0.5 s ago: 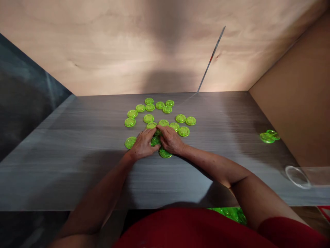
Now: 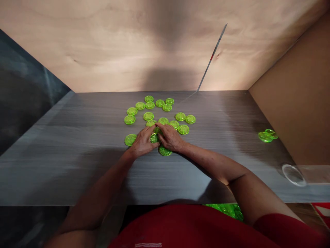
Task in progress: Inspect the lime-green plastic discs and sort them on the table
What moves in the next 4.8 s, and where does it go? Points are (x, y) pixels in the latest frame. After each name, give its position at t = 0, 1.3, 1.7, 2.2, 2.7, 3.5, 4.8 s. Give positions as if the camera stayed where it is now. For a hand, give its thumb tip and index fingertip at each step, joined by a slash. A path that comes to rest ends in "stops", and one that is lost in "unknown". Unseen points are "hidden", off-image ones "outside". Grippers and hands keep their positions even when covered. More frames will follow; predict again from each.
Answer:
left hand: (155, 141)/(158, 128) (155, 138)/(157, 132) (154, 138)/(157, 129) (154, 138)/(156, 133) (154, 135)/(155, 129) (156, 135)/(157, 124) (151, 131)/(153, 126)
right hand: (157, 135)/(153, 125) (152, 141)/(148, 126) (152, 141)/(150, 124) (151, 141)/(149, 127) (156, 136)/(152, 124) (159, 132)/(156, 126) (160, 133)/(156, 127)

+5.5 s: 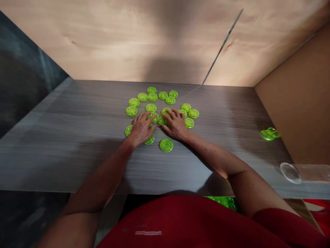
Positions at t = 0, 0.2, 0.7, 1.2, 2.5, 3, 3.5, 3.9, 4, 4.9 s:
lime-green plastic disc: (154, 118) (154, 119) (154, 117) (154, 121) (140, 107) (148, 113) (160, 122) (160, 126) (158, 128) (153, 134)
left hand: (154, 125)/(156, 117) (155, 126)/(156, 117) (157, 126)/(159, 115) (155, 126)/(155, 116) (144, 110)/(140, 106) (152, 120)/(152, 109) (160, 127)/(160, 114) (137, 99)/(144, 111) (134, 95)/(144, 112) (150, 113)/(159, 127)
right hand: (160, 125)/(161, 116) (158, 127)/(161, 117) (159, 125)/(160, 113) (159, 126)/(160, 114) (157, 130)/(159, 116) (159, 118)/(158, 109) (154, 122)/(162, 125) (158, 129)/(160, 127) (158, 130)/(157, 127) (149, 141)/(149, 135)

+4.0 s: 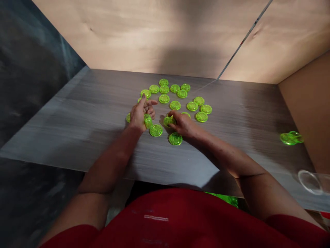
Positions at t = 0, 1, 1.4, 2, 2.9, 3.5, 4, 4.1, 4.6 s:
lime-green plastic disc: (143, 102) (143, 102) (143, 101) (148, 105) (160, 114) (160, 113) (160, 113) (158, 110) (149, 110)
lime-green plastic disc: (169, 121) (165, 126) (168, 122) (168, 120) (173, 113) (178, 105) (175, 110) (176, 113) (180, 123)
left hand: (147, 86)/(155, 104) (163, 104)/(170, 120) (144, 103)/(140, 97) unknown
right hand: (168, 124)/(167, 120) (159, 133)/(159, 127) (168, 124)/(165, 120) (168, 124)/(167, 123) (172, 115)/(171, 108) (175, 110)/(177, 107) (175, 114)/(173, 109) (178, 118)/(175, 116) (182, 121)/(177, 120)

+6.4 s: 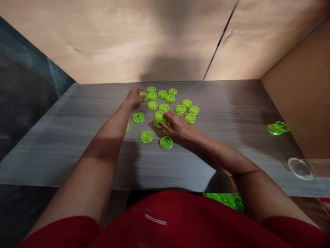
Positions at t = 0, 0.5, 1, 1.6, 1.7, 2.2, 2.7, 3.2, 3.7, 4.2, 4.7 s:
lime-green plastic disc: (143, 96) (147, 105) (146, 118) (145, 117) (144, 117) (146, 118) (153, 119) (155, 120) stops
lime-green plastic disc: (160, 117) (161, 117) (160, 121) (160, 123) (160, 124) (159, 129) (157, 133) stops
left hand: (145, 95)/(146, 91) (150, 110)/(145, 104) (150, 120)/(149, 114) (148, 119)/(148, 115) (147, 120)/(148, 115) (150, 119)/(151, 114) (153, 122)/(154, 116) (155, 123)/(156, 118) (157, 124)/(157, 118) (154, 123)/(154, 116) (158, 125)/(156, 114)
right hand: (160, 123)/(163, 124) (159, 122)/(161, 121) (160, 125)/(156, 121) (162, 127)/(159, 128) (162, 126)/(159, 128) (159, 133)/(154, 131) (158, 122)/(155, 116) (159, 122)/(156, 120) (159, 122)/(155, 120) (157, 122)/(159, 118) (161, 122)/(159, 121)

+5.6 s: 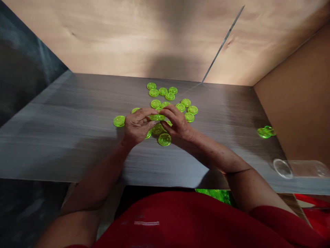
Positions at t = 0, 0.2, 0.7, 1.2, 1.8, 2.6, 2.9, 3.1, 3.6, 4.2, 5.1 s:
left hand: (160, 121)/(158, 115) (161, 123)/(158, 116) (158, 116)/(152, 107) (163, 119)/(155, 108) (159, 120)/(157, 109) (160, 121)/(157, 106) (157, 118)/(157, 111) (157, 121)/(159, 114) (160, 122)/(160, 117) (159, 122)/(161, 115) (159, 124)/(159, 110)
right hand: (160, 121)/(154, 117) (161, 120)/(154, 118) (157, 120)/(160, 118) (156, 123)/(161, 121) (151, 121)/(160, 118) (157, 117)/(167, 122) (156, 119)/(158, 117) (158, 120)/(159, 115) (154, 123)/(157, 118) (157, 122)/(156, 114) (152, 122)/(158, 112)

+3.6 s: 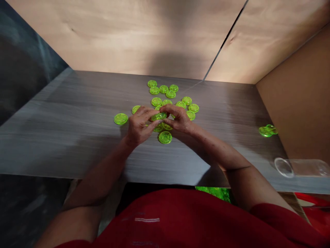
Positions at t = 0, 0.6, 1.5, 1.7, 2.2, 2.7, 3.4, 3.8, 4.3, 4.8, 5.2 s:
left hand: (161, 120)/(161, 115) (160, 119)/(162, 113) (160, 122)/(160, 108) (161, 122)/(159, 108) (161, 122)/(157, 108) (160, 119)/(159, 107) (159, 118)/(158, 103) (160, 116)/(159, 110) (160, 118)/(159, 113) stops
right hand: (155, 121)/(158, 116) (158, 120)/(157, 112) (153, 119)/(159, 110) (154, 120)/(158, 109) (157, 118)/(154, 108) (151, 119)/(158, 113) (154, 116)/(161, 119) (154, 118)/(159, 113) (153, 119)/(161, 117) (154, 120)/(157, 112) (158, 117)/(159, 115)

